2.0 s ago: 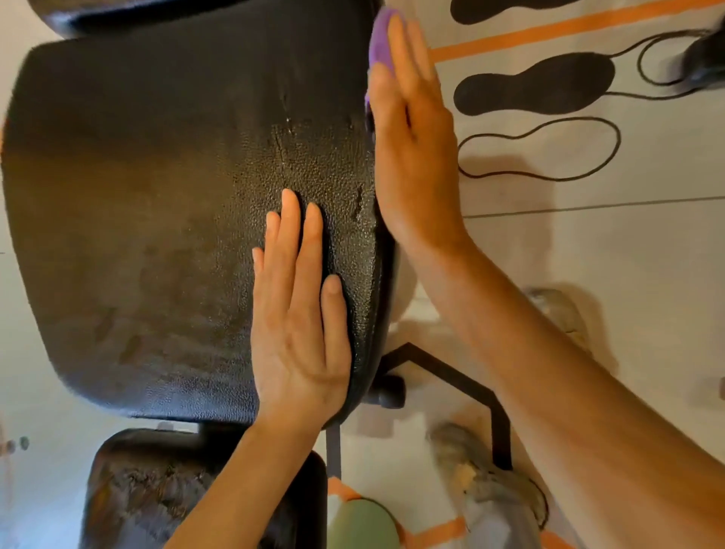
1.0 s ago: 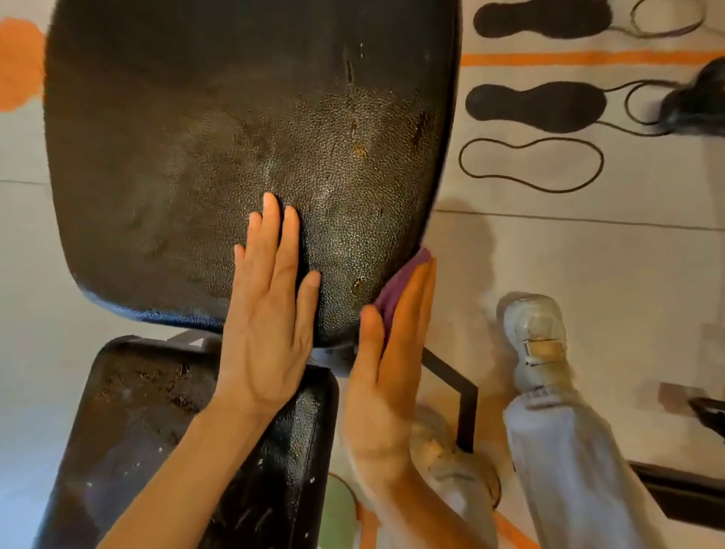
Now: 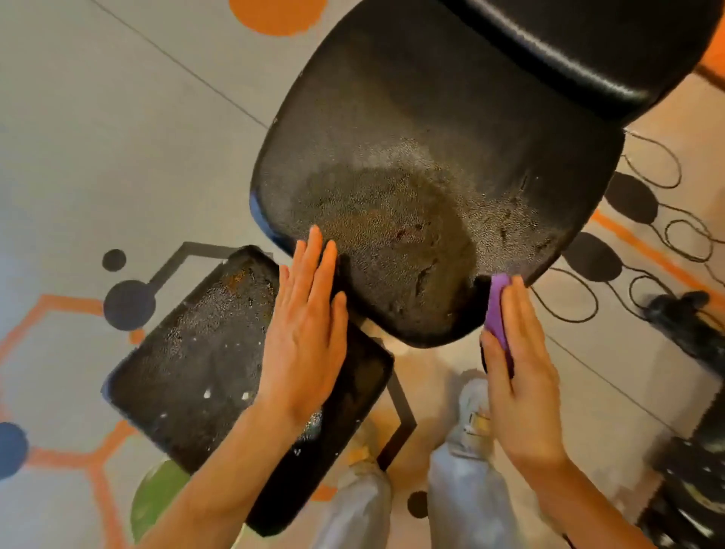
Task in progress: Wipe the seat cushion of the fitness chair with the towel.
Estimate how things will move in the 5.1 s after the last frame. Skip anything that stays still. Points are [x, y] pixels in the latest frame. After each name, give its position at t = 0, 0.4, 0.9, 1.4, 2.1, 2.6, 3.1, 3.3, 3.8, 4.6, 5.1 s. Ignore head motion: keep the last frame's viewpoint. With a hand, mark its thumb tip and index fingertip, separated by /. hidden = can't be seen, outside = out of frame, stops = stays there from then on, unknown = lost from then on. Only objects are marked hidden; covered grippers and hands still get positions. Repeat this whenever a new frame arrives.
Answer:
purple and black towel: [496, 311] [454, 316] [425, 312] [399, 309] [250, 192] [244, 145] [243, 178] [264, 118] [247, 157] [276, 117] [318, 27]
left hand: [342, 289]/[329, 235] [347, 370]/[325, 317] [351, 366]/[318, 320] [351, 363]/[319, 319] [354, 365]/[321, 319] [290, 242]/[247, 217] [291, 227]/[250, 210] [292, 227]/[249, 211] [271, 193]/[231, 176] [262, 149]/[246, 150] [260, 141]/[249, 146]
right hand: [483, 334]/[509, 281] [494, 336]/[428, 337] [449, 344]/[425, 349] [430, 344]/[412, 350] [269, 220]/[255, 218] [262, 160]/[234, 137] [241, 184]/[246, 188] [258, 104]/[271, 118] [262, 178]/[241, 171] [310, 138]/[265, 120] [319, 10]/[325, 42]

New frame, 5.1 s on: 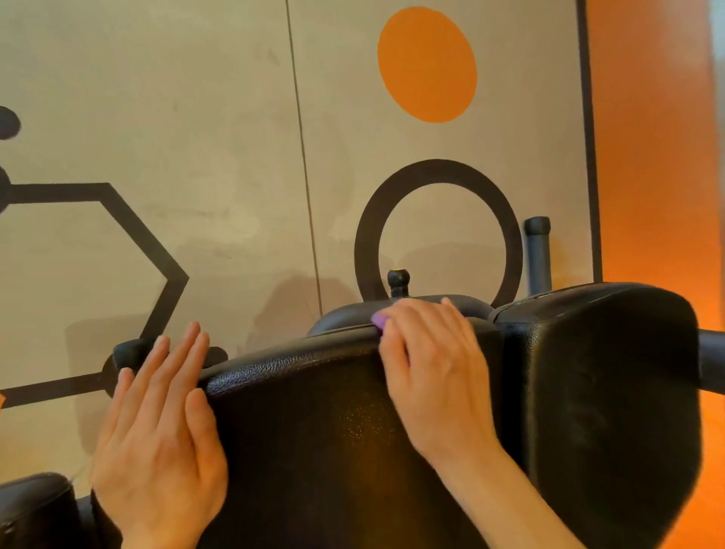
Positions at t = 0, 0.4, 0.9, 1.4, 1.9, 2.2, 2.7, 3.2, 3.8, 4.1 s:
purple and black towel: [383, 319] [424, 315] [453, 314] [471, 309] [358, 367] [158, 515] outside outside outside outside
left hand: [201, 379]/[201, 331] [202, 383]/[210, 339] [198, 379]/[205, 337] [197, 382]/[207, 337] [145, 459]/[148, 377] outside/[10, 499] outside outside outside outside
right hand: [396, 323]/[377, 328] [443, 319]/[421, 319] [477, 310]/[449, 312] [489, 309]/[464, 298] [369, 386]/[362, 348] [169, 543]/[165, 494] outside outside outside outside

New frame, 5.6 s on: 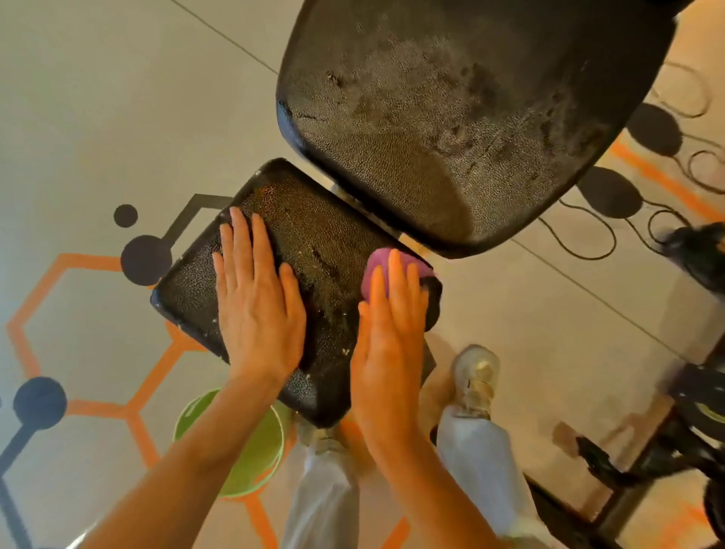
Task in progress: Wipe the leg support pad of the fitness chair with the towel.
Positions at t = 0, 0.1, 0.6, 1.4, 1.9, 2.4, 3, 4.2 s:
purple and black towel: [399, 278] [367, 322] [383, 271] [389, 247] [362, 271] [297, 334] [328, 204] [294, 176]
left hand: [283, 261]/[252, 214] [289, 281]/[268, 226] [281, 295]/[276, 241] [279, 294]/[274, 241] [280, 293]/[275, 241] [240, 283]/[211, 233] [237, 281]/[214, 233] [228, 281]/[210, 230]
right hand: [366, 308]/[384, 269] [330, 358]/[339, 312] [365, 294]/[376, 256] [374, 263]/[388, 233] [336, 296]/[359, 256] [273, 365]/[276, 319] [317, 235]/[334, 194] [283, 199]/[295, 159]

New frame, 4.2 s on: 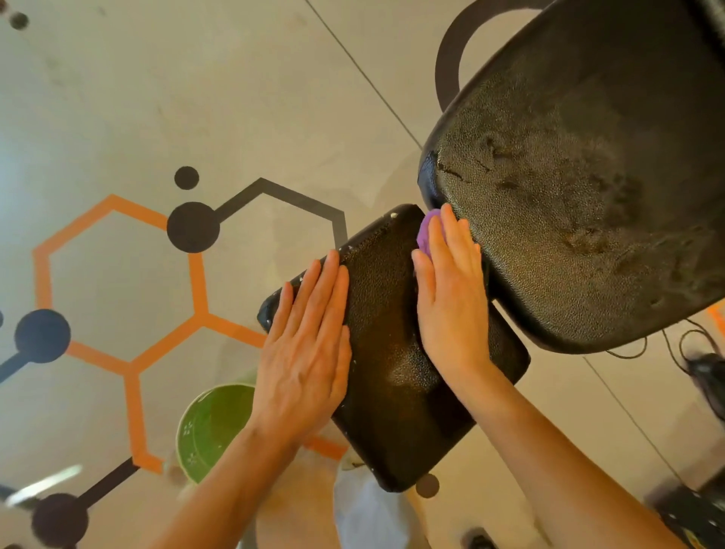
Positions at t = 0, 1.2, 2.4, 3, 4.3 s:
purple and black towel: [432, 232] [375, 262] [377, 208] [338, 239] [269, 293]
left hand: [344, 319]/[339, 263] [291, 317]/[268, 261] [294, 303]/[286, 257] [281, 317]/[262, 271] [287, 313]/[257, 267]
right hand: [416, 252]/[434, 213] [373, 285]/[382, 240] [376, 217]/[371, 208] [347, 237]/[337, 234] [255, 308]/[248, 285]

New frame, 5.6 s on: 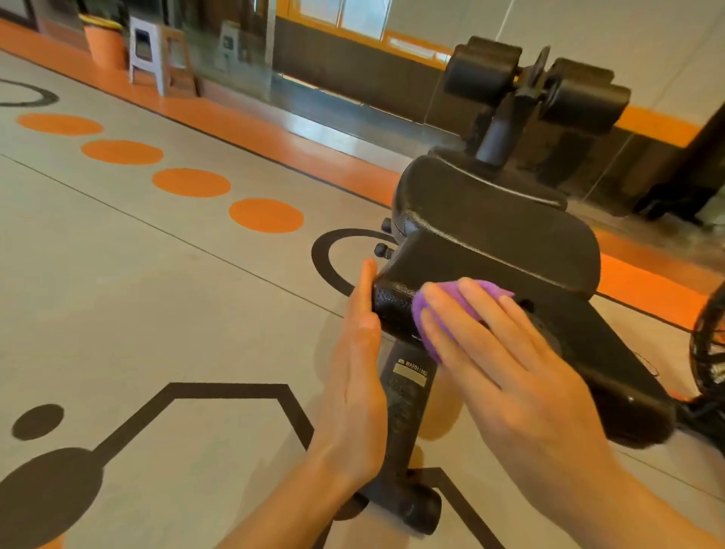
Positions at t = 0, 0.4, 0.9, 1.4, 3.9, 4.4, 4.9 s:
purple and black towel: [459, 306] [474, 305] [501, 328] [661, 414] [671, 350] [675, 362] [680, 377]
left hand: [363, 283]/[369, 258] [431, 318]/[411, 240] [425, 312]/[405, 243] [417, 313]/[396, 245] unknown
right hand: [460, 361]/[429, 296] [441, 352]/[422, 301] [521, 387]/[476, 326] [652, 457]/[622, 395] [663, 358]/[663, 326] unknown

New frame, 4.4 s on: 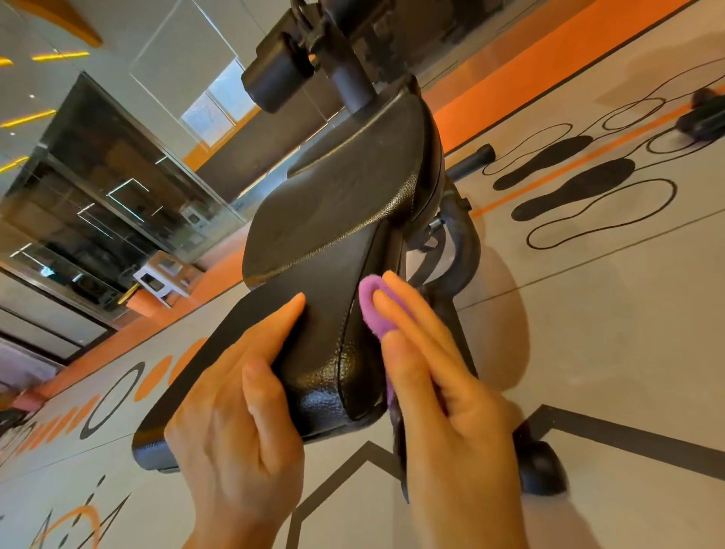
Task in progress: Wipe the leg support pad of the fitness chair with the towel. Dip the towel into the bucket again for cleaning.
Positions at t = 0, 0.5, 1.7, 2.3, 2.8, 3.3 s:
purple and black towel: [373, 273] [357, 302] outside hidden hidden hidden

